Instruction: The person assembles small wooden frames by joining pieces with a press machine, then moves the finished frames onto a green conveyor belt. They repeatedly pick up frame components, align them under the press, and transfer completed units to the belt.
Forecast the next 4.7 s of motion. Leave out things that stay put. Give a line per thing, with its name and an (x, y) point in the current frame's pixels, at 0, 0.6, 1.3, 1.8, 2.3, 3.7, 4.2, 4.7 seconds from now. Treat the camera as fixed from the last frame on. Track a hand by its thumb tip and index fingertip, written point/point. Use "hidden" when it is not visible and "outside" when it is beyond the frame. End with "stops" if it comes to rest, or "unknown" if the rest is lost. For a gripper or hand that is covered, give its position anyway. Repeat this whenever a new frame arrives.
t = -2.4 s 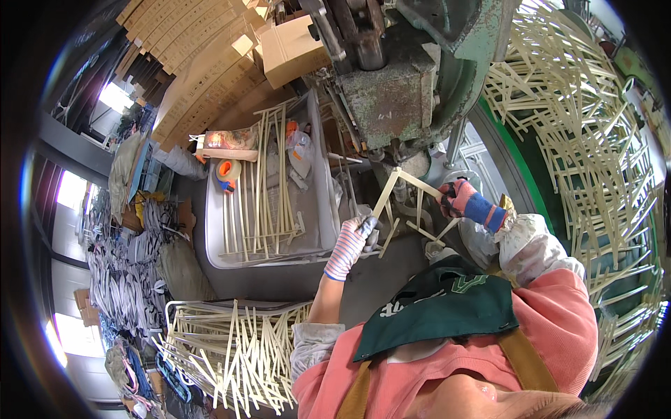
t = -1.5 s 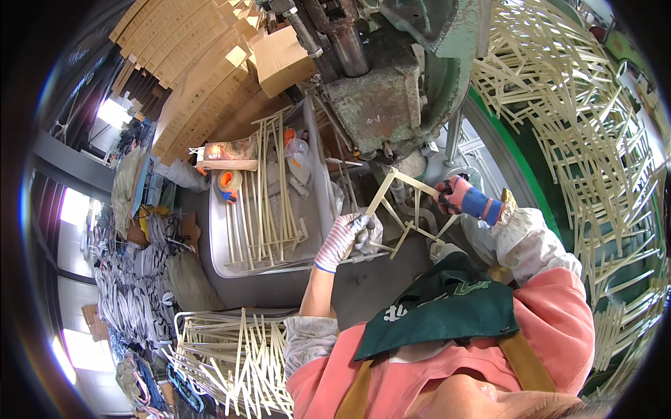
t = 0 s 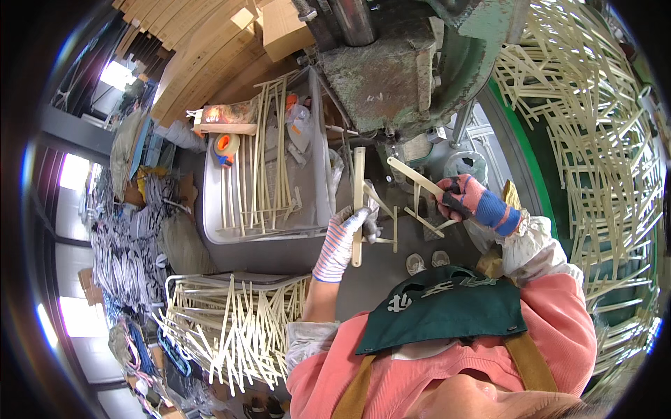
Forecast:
cream frame with two rods and flat end bars: (363, 201) (335, 244) (336, 258) (339, 260) (341, 268) (355, 231) (360, 226) (388, 232)
cream frame with two rods and flat end bars: (426, 191) (351, 256) (326, 262) (331, 258) (329, 267) (431, 215) (451, 189) (450, 184)
left hand: (365, 210)/(371, 212) (350, 234)/(353, 237) (356, 264)/(360, 266) (360, 269)/(363, 269) (360, 278)/(362, 278) (341, 230)/(349, 220) (329, 230)/(358, 210) (367, 266)/(405, 231)
right hand: (438, 196)/(435, 201) (363, 192)/(353, 185) (349, 141)/(358, 132) (350, 141)/(359, 132) (349, 138)/(358, 130) (450, 225)/(447, 229) (464, 194)/(455, 192) (455, 182)/(447, 181)

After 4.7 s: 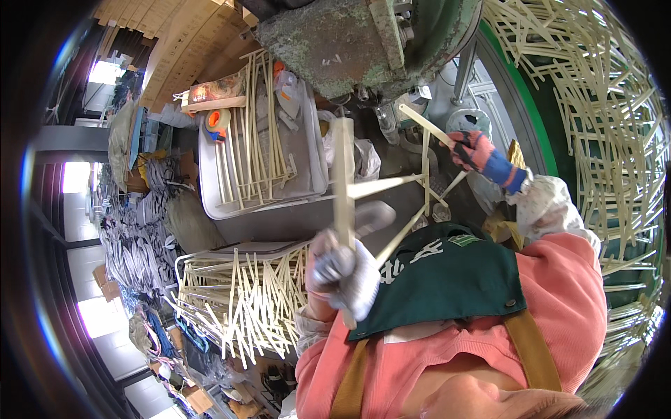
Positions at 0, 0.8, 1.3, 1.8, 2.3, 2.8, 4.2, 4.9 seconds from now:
cream frame with two rods and flat end bars: (362, 209) (339, 165) (366, 146) (365, 156) (352, 179) (361, 173) (369, 156) (367, 147)
cream frame with two rods and flat end bars: (435, 152) (430, 137) (401, 134) (418, 151) (418, 151) (418, 151) (406, 148) (404, 143)
left hand: (338, 248)/(383, 206) (350, 152)/(353, 148) (389, 125)/(380, 132) (364, 141)/(365, 133) (355, 176)/(362, 173) (365, 176)/(371, 168) (371, 166)/(380, 156) (354, 163)/(359, 169)
right hand: (452, 144)/(443, 142) (446, 149)/(437, 149) (434, 144)/(426, 144) (425, 113)/(426, 111) (403, 101)/(401, 98) (405, 102)/(404, 98) (435, 153)/(417, 126) (438, 142)/(422, 128)

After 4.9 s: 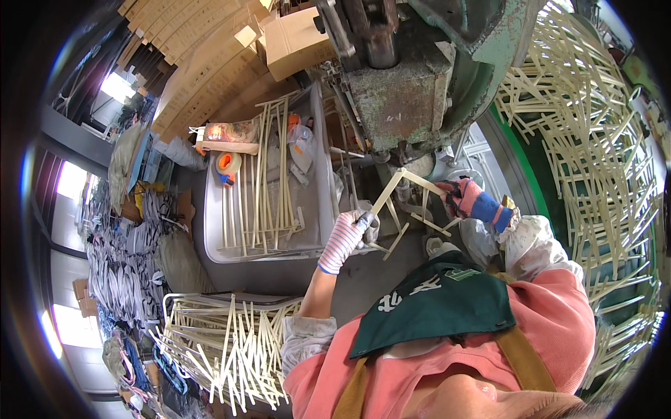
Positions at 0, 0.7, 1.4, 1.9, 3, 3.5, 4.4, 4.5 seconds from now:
cream frame with two rods and flat end bars: (386, 201) (365, 217) (359, 264) (404, 302) (393, 233) (398, 229) (401, 225) (401, 224)
cream frame with two rods and flat end bars: (430, 194) (435, 245) (403, 303) (435, 250) (435, 204) (435, 204) (441, 210) (443, 209)
left hand: (374, 215)/(376, 222) (359, 223)/(343, 224) (262, 330)/(268, 327) (415, 281)/(416, 272) (407, 198)/(405, 209) (396, 195)/(400, 191) (397, 189)/(400, 178) (397, 189)/(400, 178)
right hand: (447, 197)/(433, 185) (452, 217)/(437, 210) (480, 209)/(476, 210) (446, 243)/(446, 233) (411, 166)/(413, 157) (411, 162)/(412, 155) (407, 172)/(404, 167) (408, 173)/(406, 166)

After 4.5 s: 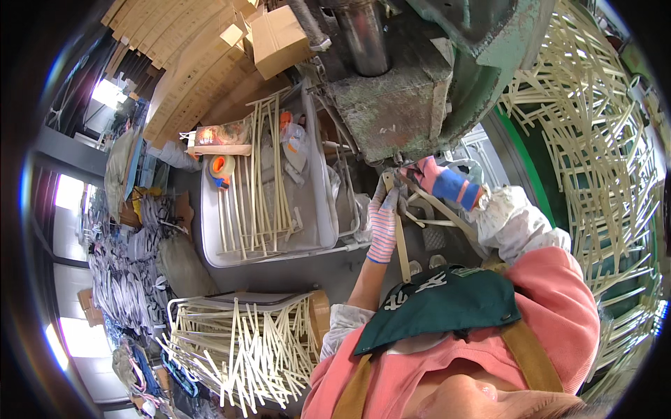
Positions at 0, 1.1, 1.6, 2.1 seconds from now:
cream frame with two rods and flat end bars: (399, 225) (385, 222) (378, 222) (372, 220)
left hand: (394, 189)/(397, 178) (393, 180)/(401, 175) (392, 181)/(400, 182) (389, 180)/(398, 194)
right hand: (406, 170)/(403, 163) (398, 168)/(403, 180) (401, 169)/(401, 180) (404, 172)/(395, 185)

